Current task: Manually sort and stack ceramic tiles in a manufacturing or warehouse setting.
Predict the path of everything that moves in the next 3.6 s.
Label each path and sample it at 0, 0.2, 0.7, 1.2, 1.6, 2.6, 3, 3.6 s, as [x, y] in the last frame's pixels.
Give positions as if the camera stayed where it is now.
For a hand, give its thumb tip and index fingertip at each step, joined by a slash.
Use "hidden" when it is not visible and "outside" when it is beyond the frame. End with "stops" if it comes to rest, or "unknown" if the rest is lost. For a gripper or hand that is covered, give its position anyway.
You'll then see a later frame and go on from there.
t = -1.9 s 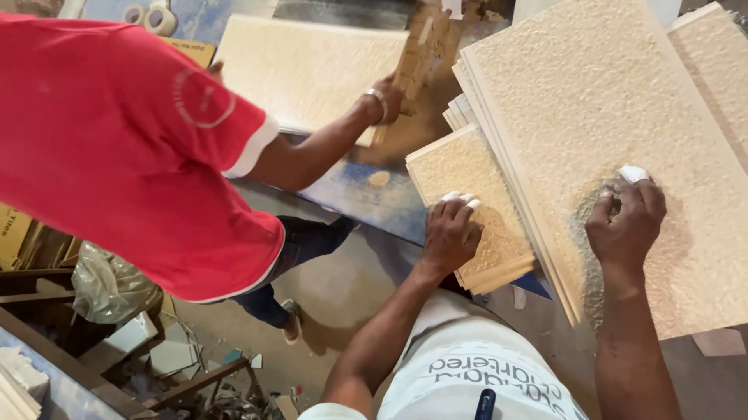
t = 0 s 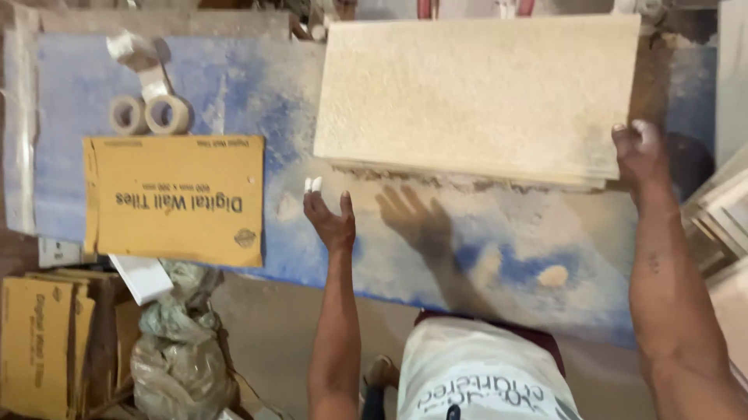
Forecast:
stack of cream ceramic tiles: [477, 99] [477, 99] [492, 110] [497, 120] [474, 152] [536, 407] outside outside
left hand: [348, 194]/[316, 185] [318, 158]/[291, 153] [341, 94]/[332, 109] [317, 63]/[328, 85] [336, 107]/[329, 115] unknown
right hand: [624, 127]/[638, 121] [669, 119]/[636, 126] [642, 106]/[642, 127] [681, 99]/[663, 106] [609, 135]/[601, 125] outside outside outside

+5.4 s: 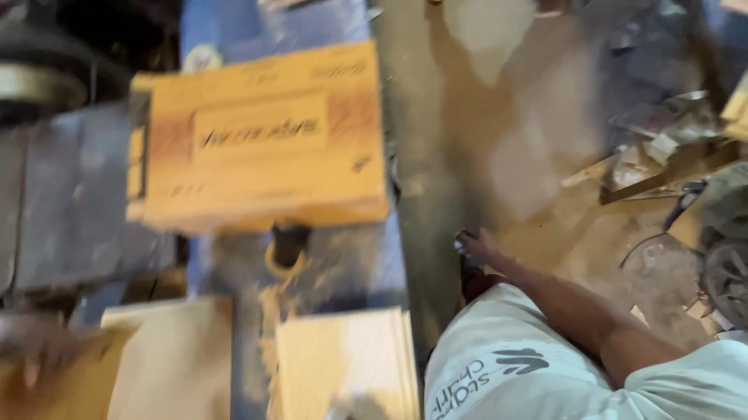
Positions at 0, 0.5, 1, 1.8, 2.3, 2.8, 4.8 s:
stack of cream ceramic tiles: hidden hidden hidden outside outside outside [601, 81]
left hand: [365, 387]/[364, 379] [468, 172]/[465, 185] outside outside outside outside unknown
right hand: [459, 232]/[456, 237] [530, 114]/[523, 125] outside outside outside outside [452, 135]/[457, 152]

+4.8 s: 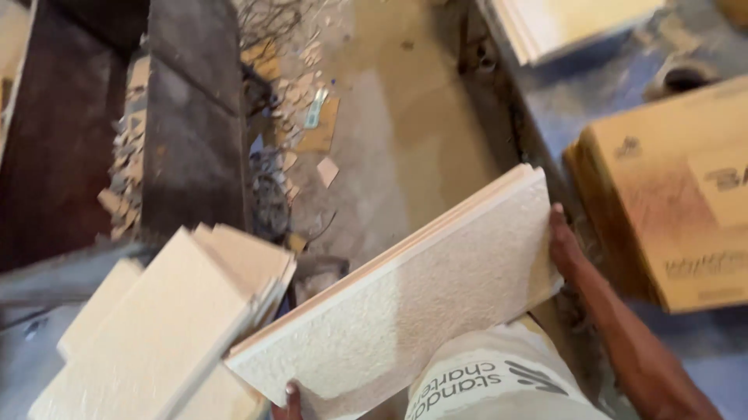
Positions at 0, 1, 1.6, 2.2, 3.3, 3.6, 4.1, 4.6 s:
stack of cream ceramic tiles: [403, 297] outside outside outside hidden hidden hidden hidden
right hand: [553, 214]/[533, 221] outside outside outside outside [397, 67]/[400, 71] [379, 201]/[384, 202] outside

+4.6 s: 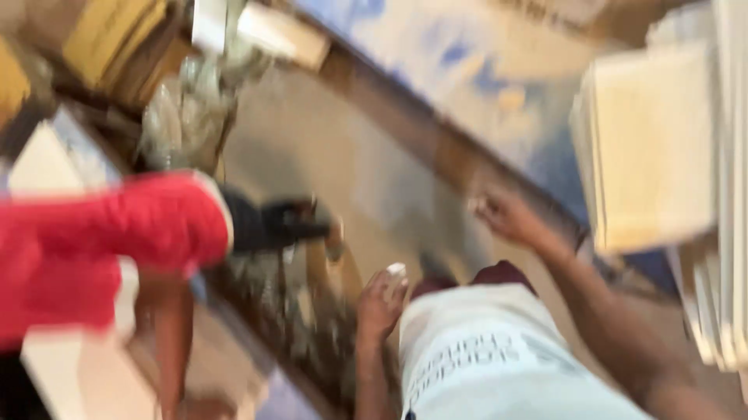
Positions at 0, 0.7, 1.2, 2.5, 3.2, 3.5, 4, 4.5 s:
stack of cream ceramic tiles: hidden outside [438, 82] outside outside outside outside outside
left hand: [408, 285]/[398, 274] outside outside [725, 382]/outside outside outside outside outside
right hand: [475, 208]/[476, 202] outside [530, 165]/[526, 176] outside outside outside outside outside

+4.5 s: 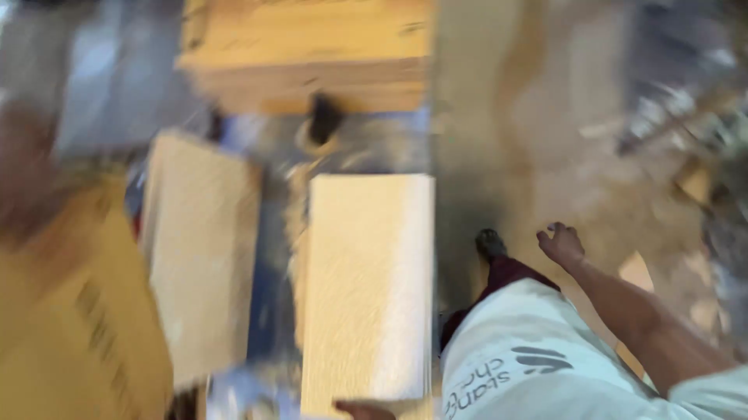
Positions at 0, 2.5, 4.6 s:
left hand: [338, 376]/[354, 393] outside outside
right hand: [537, 231]/[550, 225] outside outside

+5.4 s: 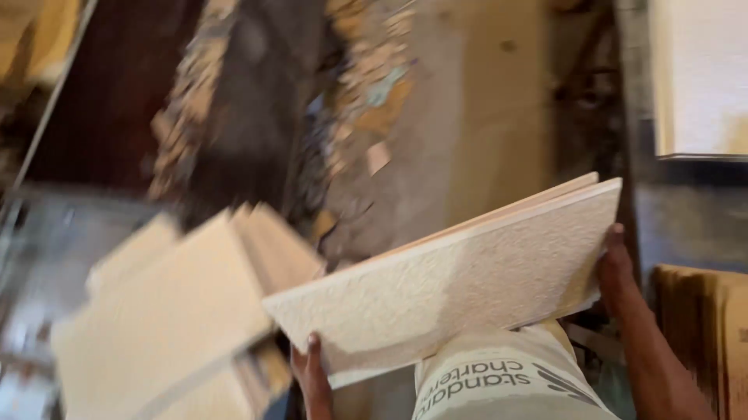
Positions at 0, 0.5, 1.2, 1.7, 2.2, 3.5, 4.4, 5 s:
stack of cream ceramic tiles: [456, 286] [478, 67] outside outside outside hidden hidden hidden
left hand: [314, 333]/[308, 322] [358, 106]/[353, 122] outside outside outside [593, 47]/[593, 64] outside outside
right hand: [622, 226]/[596, 223] [650, 2]/[620, 36] outside outside outside [470, 95]/[472, 96] outside outside

